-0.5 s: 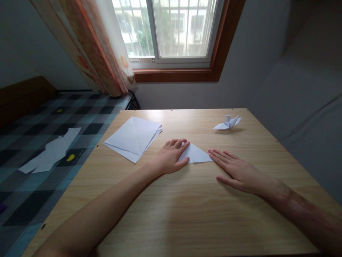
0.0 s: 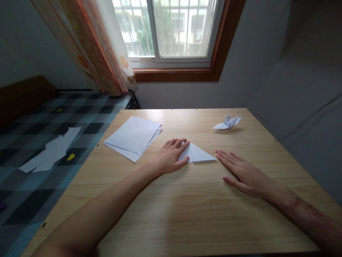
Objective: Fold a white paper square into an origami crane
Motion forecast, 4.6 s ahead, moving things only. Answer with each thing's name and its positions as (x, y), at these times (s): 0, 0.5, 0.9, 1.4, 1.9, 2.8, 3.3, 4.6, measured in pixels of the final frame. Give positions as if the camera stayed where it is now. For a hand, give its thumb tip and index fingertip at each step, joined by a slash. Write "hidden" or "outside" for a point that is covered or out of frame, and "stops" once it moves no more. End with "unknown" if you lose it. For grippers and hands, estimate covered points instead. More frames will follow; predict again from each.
folded white origami paper: (195, 153) (195, 154) (194, 151) (192, 150) (189, 150) (188, 149) (186, 146) (198, 150)
left hand: (188, 159)/(191, 144) (188, 159)/(190, 143) (190, 165)/(197, 161) (190, 166)/(194, 166) (190, 166)/(194, 165) (186, 166)/(184, 163) (187, 159)/(182, 155) (186, 147)/(179, 156)
right hand: (224, 177)/(217, 155) (215, 176)/(206, 156) (212, 173)/(203, 155) (211, 172)/(202, 156) (199, 155)/(190, 144) (197, 150)/(187, 142) (198, 152)/(194, 149) (201, 138)/(202, 132)

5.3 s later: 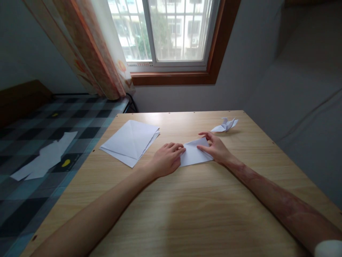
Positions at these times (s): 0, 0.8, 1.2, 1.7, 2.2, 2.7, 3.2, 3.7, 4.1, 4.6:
folded white origami paper: (194, 153) (190, 156) stops
right hand: (197, 146)/(198, 135) (198, 150)/(189, 147) (198, 154)/(187, 149) (203, 159)/(190, 152) (203, 161)/(189, 155) (203, 161)/(189, 156) (202, 162)/(189, 157) (202, 162)/(189, 157) (202, 163)/(189, 158) (201, 166)/(189, 157)

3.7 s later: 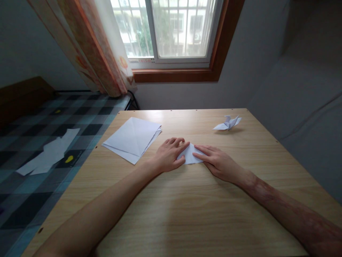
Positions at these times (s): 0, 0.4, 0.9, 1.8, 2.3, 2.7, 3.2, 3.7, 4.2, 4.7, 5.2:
right hand: (205, 160)/(191, 155) (204, 161)/(192, 155) (203, 164)/(192, 155) (223, 180)/(213, 160) (225, 170)/(215, 155) (189, 162)/(187, 145) (204, 176)/(199, 152) (216, 174)/(207, 157) (194, 154)/(192, 144) (196, 154)/(193, 141) (195, 157)/(193, 144)

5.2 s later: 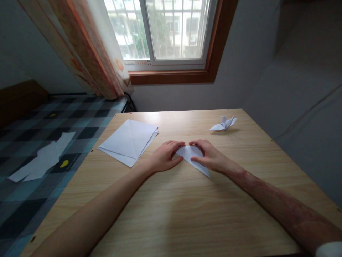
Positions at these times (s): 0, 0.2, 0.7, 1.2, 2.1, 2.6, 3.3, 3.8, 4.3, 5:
folded white origami paper: (191, 156) (191, 157) (188, 154) (187, 151) (186, 151) (188, 143) (193, 137) (188, 148) (195, 152) (189, 155)
left hand: (181, 158)/(186, 146) (183, 155)/(185, 144) (178, 145)/(176, 138) (186, 152)/(185, 152) (186, 151)/(183, 153) (195, 164)/(191, 152) (188, 158)/(180, 172) (184, 149)/(186, 148) (192, 158)/(189, 155) (191, 157)/(185, 157)
right hand: (192, 159)/(189, 145) (192, 160)/(189, 147) (192, 150)/(193, 146) (196, 144)/(198, 147) (192, 153)/(193, 145) (196, 145)/(202, 147) (204, 136)/(203, 144) (197, 141)/(198, 151) (192, 154)/(190, 152) (188, 160)/(187, 154)

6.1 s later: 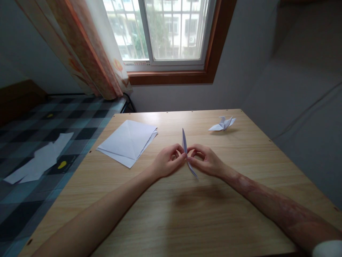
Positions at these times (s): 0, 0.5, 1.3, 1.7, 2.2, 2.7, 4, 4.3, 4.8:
folded white origami paper: (187, 154) (186, 154) (188, 154) (187, 153) (187, 148) (190, 148) (185, 153) (184, 156) (185, 159)
left hand: (188, 155)/(184, 157) (187, 155)/(184, 157) (186, 162)/(184, 162) (186, 159)/(183, 163) (182, 157)/(179, 162) (175, 152)/(174, 154) (182, 148)/(176, 143) (183, 150)/(183, 148) (183, 148)/(183, 154)
right hand: (187, 159)/(185, 153) (188, 158)/(185, 153) (189, 162)/(187, 155) (191, 158)/(192, 156) (196, 154)/(200, 158) (201, 146)/(206, 145) (197, 150)/(191, 150) (196, 154)/(191, 155) (192, 155)/(189, 148)

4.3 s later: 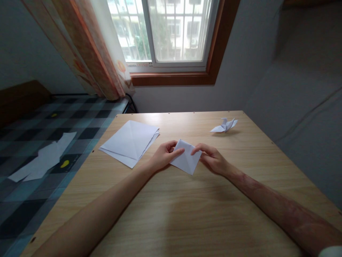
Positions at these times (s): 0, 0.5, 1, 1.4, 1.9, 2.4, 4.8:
folded white origami paper: (186, 157) (187, 161) (188, 170) (189, 173) (191, 177) (188, 175) (191, 156)
left hand: (186, 151)/(185, 149) (185, 149)/(185, 155) (188, 154)/(185, 160) (189, 156)/(186, 162) (189, 156)/(187, 164) (188, 153)/(185, 160) (183, 145)/(183, 145)
right hand: (198, 155)/(193, 156) (195, 156)/(191, 149) (190, 160)/(188, 152) (189, 160)/(187, 154) (188, 159)/(189, 157) (190, 155)/(189, 157) unknown

